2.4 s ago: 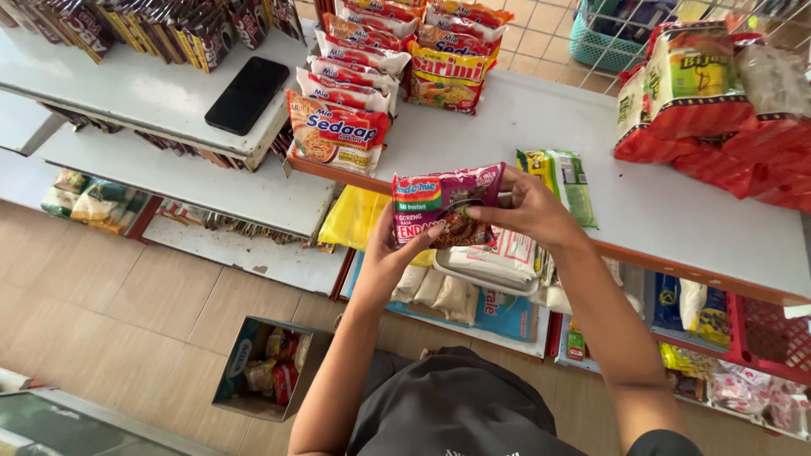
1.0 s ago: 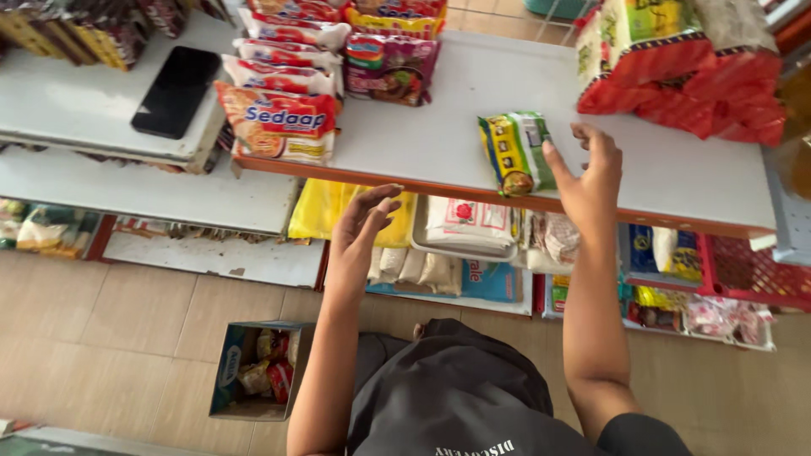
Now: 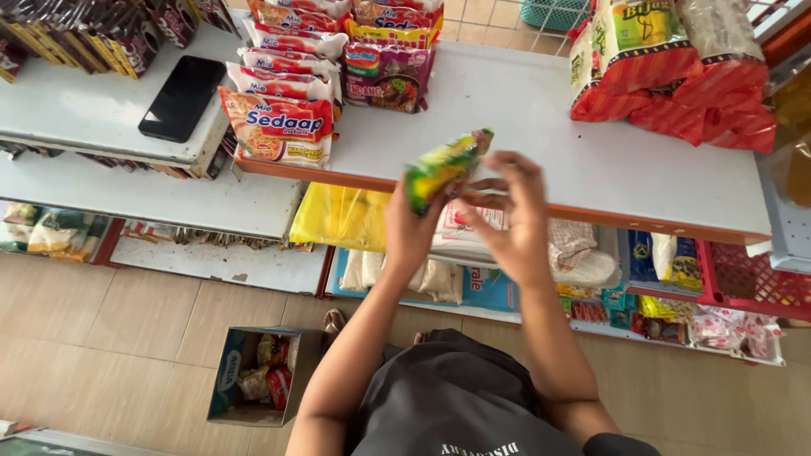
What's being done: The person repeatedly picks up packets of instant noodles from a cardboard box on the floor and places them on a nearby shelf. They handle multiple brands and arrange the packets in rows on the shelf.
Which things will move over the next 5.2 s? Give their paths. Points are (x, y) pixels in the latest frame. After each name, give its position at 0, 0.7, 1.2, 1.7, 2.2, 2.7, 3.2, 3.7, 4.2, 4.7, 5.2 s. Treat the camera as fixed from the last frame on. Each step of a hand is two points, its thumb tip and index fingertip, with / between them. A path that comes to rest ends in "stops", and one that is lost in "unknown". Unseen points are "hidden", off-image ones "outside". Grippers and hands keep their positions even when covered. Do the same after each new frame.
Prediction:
green Mie Sedaap noodle packet: (447, 168) (493, 191) (474, 201) (446, 171) (384, 94) (380, 88) (376, 102) hidden hidden hidden hidden
left hand: (447, 190)/(430, 169) (442, 200)/(392, 148) (443, 194)/(439, 174) (388, 170)/(405, 167) (358, 185)/(352, 162) (360, 199)/(357, 179) (319, 298)/(315, 284) (216, 397)/(213, 386) (204, 430)/(185, 426) (217, 400)/(178, 399) (217, 396)/(184, 393)
right hand: (458, 203)/(484, 160) (497, 202)/(528, 155) (482, 202)/(536, 127) (470, 181)/(473, 167) (403, 103)/(417, 94) (395, 99)/(416, 76) (423, 118)/(471, 89) (333, 280)/(346, 260) (227, 370)/(213, 356) (237, 374)/(225, 358) (236, 377)/(222, 373)

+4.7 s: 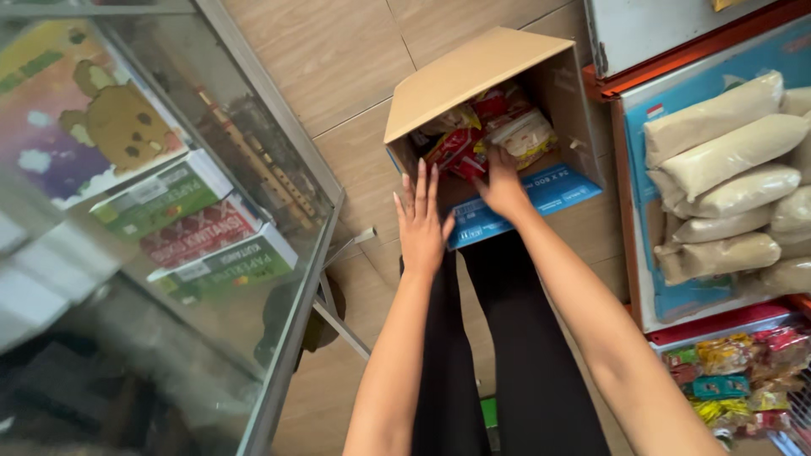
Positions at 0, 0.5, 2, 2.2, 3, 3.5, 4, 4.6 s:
red and yellow Sarimi noodle packet: (451, 148) (457, 166) (414, 176) (420, 184) (407, 194) (386, 174) (366, 228) (538, 275)
red and yellow Sarimi noodle packet: hidden hidden (477, 133) (477, 133) (462, 166) (471, 143) (567, 346) hidden
orange and white Mie Sedaap noodle packet: hidden hidden hidden hidden hidden (483, 167) (603, 408) hidden
Sukses's noodle packet: hidden hidden (505, 97) (487, 130) stops
left hand: (456, 215)/(435, 168) (464, 214)/(445, 168) (446, 193)/(435, 179) (450, 195)/(439, 180) (443, 200)/(434, 187) (425, 189)/(407, 176) (393, 351)/(386, 319) outside
right hand: (473, 177)/(486, 142) (466, 174)/(459, 149) (526, 111)/(535, 84) (499, 138)/(499, 123) (482, 172)/(482, 173) (499, 161)/(492, 142) (614, 362)/(624, 338) unknown

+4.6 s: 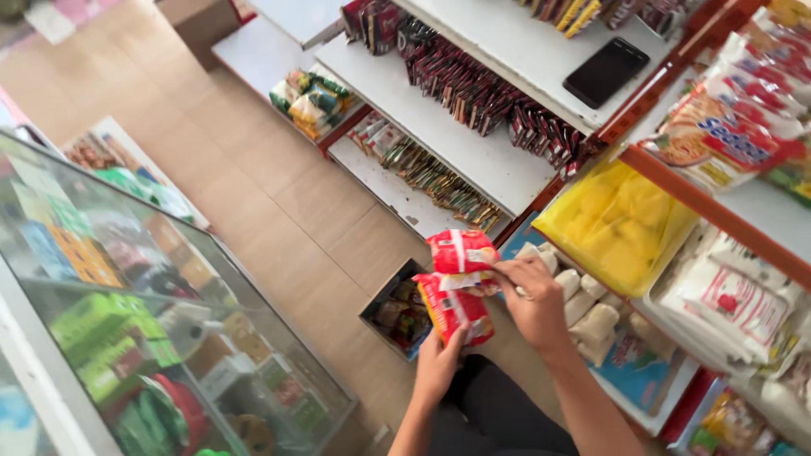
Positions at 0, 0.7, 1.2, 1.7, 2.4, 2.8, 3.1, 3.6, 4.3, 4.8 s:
red and yellow Sarimi noodle packet: (454, 308) (667, 299) (799, 300) outside outside outside outside outside outside outside
red and yellow Sarimi noodle packet: (461, 251) outside outside outside outside stops
orange and white Mie Sedaap noodle packet: (471, 280) outside outside outside outside stops
left hand: (461, 328)/(462, 327) (649, 329)/(636, 310) (808, 343)/(780, 336) outside outside outside outside outside outside outside
right hand: (493, 274)/(493, 261) outside outside outside outside outside outside outside outside outside

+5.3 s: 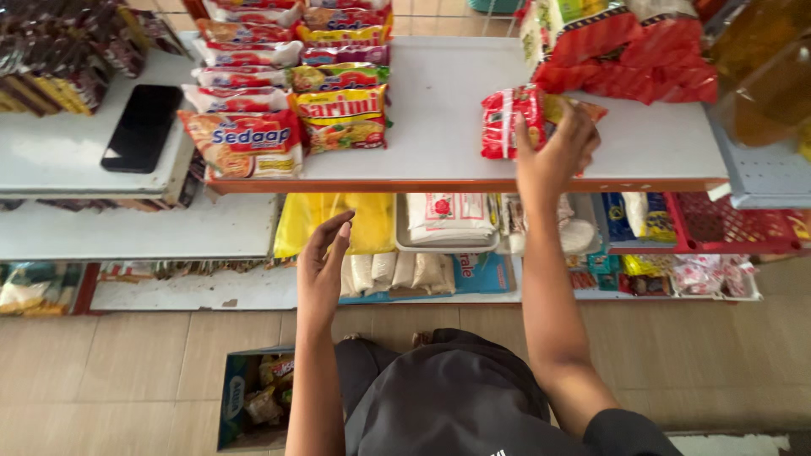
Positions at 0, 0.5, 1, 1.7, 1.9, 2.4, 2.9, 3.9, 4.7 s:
red and yellow Sarimi noodle packet: (513, 123) (488, 133) (489, 128) (389, 243) (340, 274) (194, 406) outside outside outside
left hand: (346, 230)/(351, 215) (406, 226)/(412, 214) (407, 233)/(412, 221) (337, 256)/(328, 231) (287, 288)/(296, 271) (134, 414)/(155, 389) outside/(96, 455) outside/(126, 435) outside
right hand: (513, 117)/(549, 102) (481, 153)/(504, 135) (461, 155)/(478, 122) (429, 202)/(414, 195) (376, 222)/(359, 223) (254, 328)/(242, 324) (210, 387)/(211, 368) (230, 369)/(233, 373) (214, 365)/(203, 368)

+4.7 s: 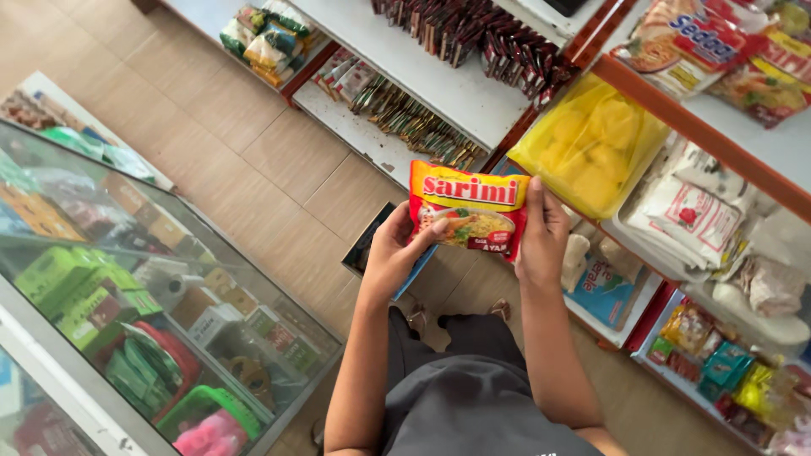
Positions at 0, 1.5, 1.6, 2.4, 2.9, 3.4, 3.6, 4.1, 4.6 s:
red and yellow Sarimi noodle packet: (468, 210) (798, 90) (800, 89) (790, 93) stops
orange and white Mie Sedaap noodle packet: outside outside outside outside outside outside outside (723, 207) (661, 200)
left hand: (435, 221)/(435, 203) (671, 170)/(657, 143) (678, 171)/(661, 146) (745, 221)/(729, 174) (747, 215)/(742, 188) (770, 244)/(762, 227) (744, 230)/(734, 213) (676, 201)/(680, 191) (607, 187)/(619, 176)
right hand: (539, 187)/(518, 185) (783, 111)/(805, 112) (779, 110)/(804, 111) (760, 125)/outside outside outside outside (744, 238)/(733, 228) (699, 231)/(694, 220)

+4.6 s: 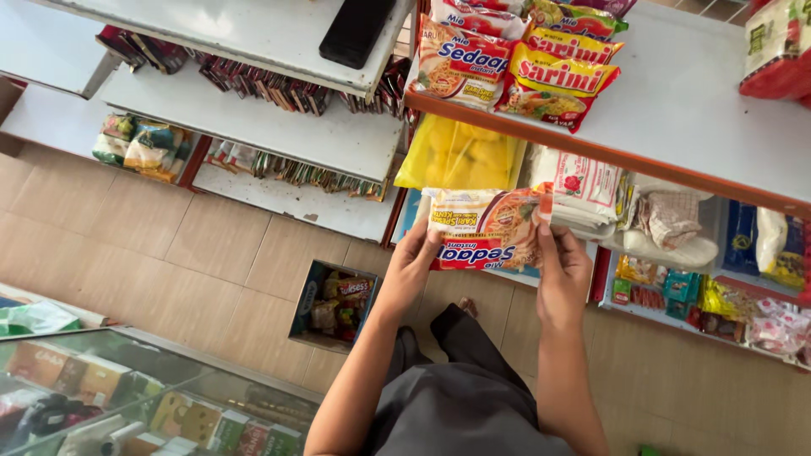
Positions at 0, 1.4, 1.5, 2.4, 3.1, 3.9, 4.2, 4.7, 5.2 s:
orange and white Mie Sedaap noodle packet: (485, 229) (503, 224) (514, 212) (609, 167) (696, 95) outside outside hidden hidden
left hand: (438, 230)/(451, 210) (455, 225)/(441, 178) (451, 226)/(442, 185) (581, 129)/(580, 129) (616, 103)/(603, 66) (620, 79)/(619, 49) (593, 82)/(591, 52) (479, 210)/(466, 191) (340, 392)/(325, 387)
right hand: (545, 229)/(539, 219) (562, 202)/(550, 200) (587, 202)/(576, 192) (669, 172)/(662, 164) (719, 105)/(749, 90) outside outside (618, 97)/(614, 75) (383, 285)/(375, 282)

